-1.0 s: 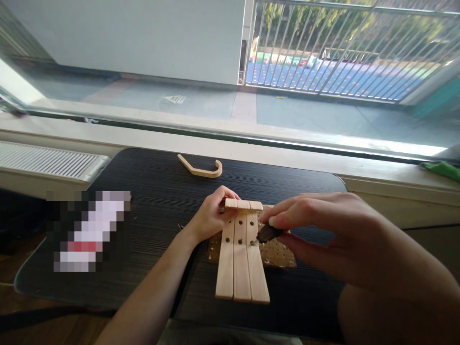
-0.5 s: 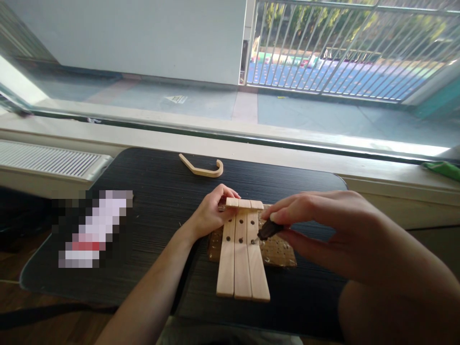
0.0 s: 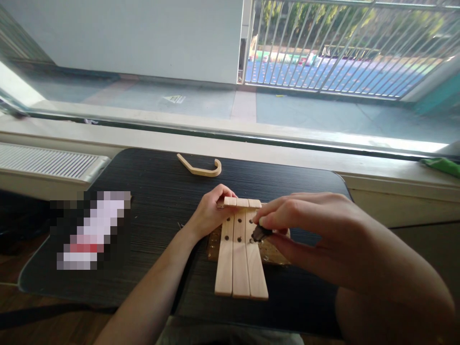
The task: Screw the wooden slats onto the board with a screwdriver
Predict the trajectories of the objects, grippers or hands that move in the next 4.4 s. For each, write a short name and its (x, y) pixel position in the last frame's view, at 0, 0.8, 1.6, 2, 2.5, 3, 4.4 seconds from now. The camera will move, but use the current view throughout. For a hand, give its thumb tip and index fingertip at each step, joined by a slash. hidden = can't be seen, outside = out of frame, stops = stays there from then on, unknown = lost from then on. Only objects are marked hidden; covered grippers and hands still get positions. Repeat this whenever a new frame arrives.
small black-handled screwdriver: (261, 232) (260, 225) (276, 239) (267, 243) (271, 241) (265, 226) (262, 240)
right hand: (274, 232)/(268, 243) (271, 226)/(241, 212) (302, 238)/(291, 251) (289, 244)/(276, 247) (280, 246)/(281, 250) (275, 228)/(279, 237) (270, 245)/(260, 239)

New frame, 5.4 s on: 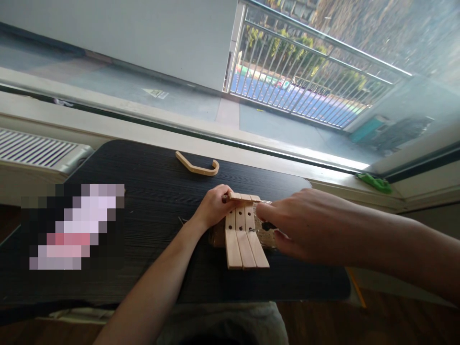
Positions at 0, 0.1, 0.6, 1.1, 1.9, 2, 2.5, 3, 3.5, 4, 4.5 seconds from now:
small black-handled screwdriver: (267, 225) (266, 225) (262, 221) (263, 222) (263, 223) (263, 223) (268, 222) (267, 223) (270, 224) (269, 211) (266, 213)
right hand: (277, 228)/(273, 229) (274, 227)/(266, 225) (279, 218)/(273, 227) (280, 223)/(266, 224) (277, 223)/(270, 230) (273, 223)/(278, 232) (278, 227)/(272, 228) (275, 225)/(274, 227) (278, 225)/(281, 227) (271, 209)/(273, 210) (268, 210)/(272, 212)

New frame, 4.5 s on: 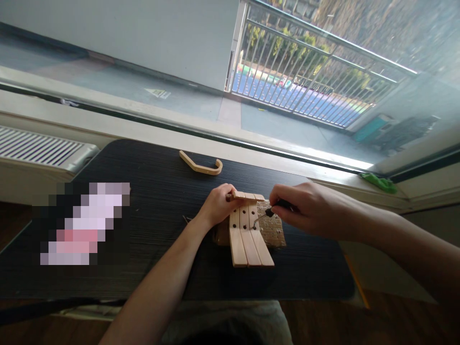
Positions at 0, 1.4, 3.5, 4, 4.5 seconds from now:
right hand: (273, 208)/(277, 211) (274, 208)/(277, 210) (277, 215)/(282, 216) (277, 217)/(280, 217) (287, 219)/(282, 215)

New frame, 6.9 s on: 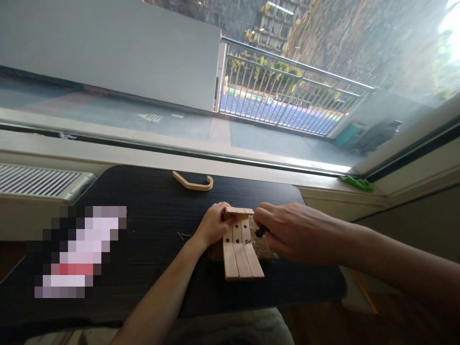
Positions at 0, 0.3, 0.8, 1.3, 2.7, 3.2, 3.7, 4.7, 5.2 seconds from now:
right hand: (266, 233)/(265, 232) (267, 236)/(266, 237) (261, 236)/(265, 236) (262, 235)/(251, 230) (262, 235)/(264, 239) (262, 230)/(260, 229) (263, 230)/(260, 232) (262, 231)/(260, 232) (261, 226)/(265, 227)

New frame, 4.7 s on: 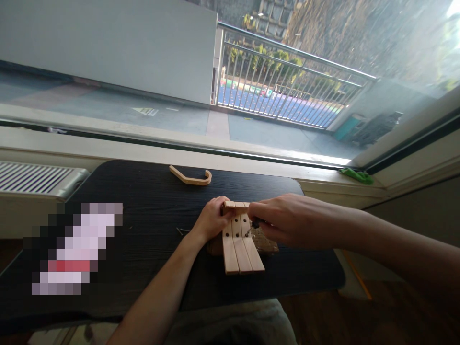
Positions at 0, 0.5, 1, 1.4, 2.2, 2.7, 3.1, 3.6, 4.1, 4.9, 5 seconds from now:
small black-handled screwdriver: (256, 223) (258, 221) (259, 224) (257, 217) (265, 225) (262, 224) (263, 224) (265, 227) (263, 227) stops
right hand: (262, 225)/(260, 226) (261, 220)/(265, 221) (262, 227)/(264, 228) (259, 222)/(260, 222) (269, 227)/(267, 224) (269, 228)/(266, 224) (268, 228)/(266, 224) (270, 230)/(267, 227) (268, 229)/(264, 224) (263, 223)/(263, 217) (262, 224)/(262, 218)

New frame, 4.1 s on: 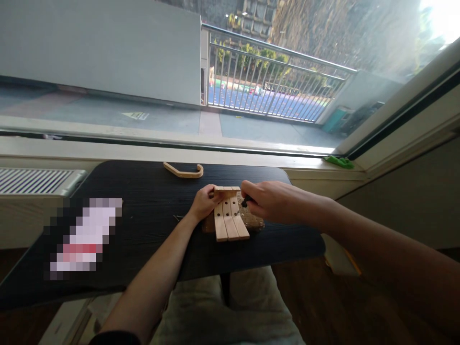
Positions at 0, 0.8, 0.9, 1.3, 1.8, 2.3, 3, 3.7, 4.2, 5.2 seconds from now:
right hand: (248, 202)/(246, 201) (244, 199)/(246, 196) (244, 200)/(245, 197) (246, 200)/(248, 197) (247, 199)/(249, 197) (245, 198)/(247, 197) (247, 200)/(249, 198) (244, 196)/(248, 197) (247, 190)/(246, 194) (249, 199)/(252, 202)

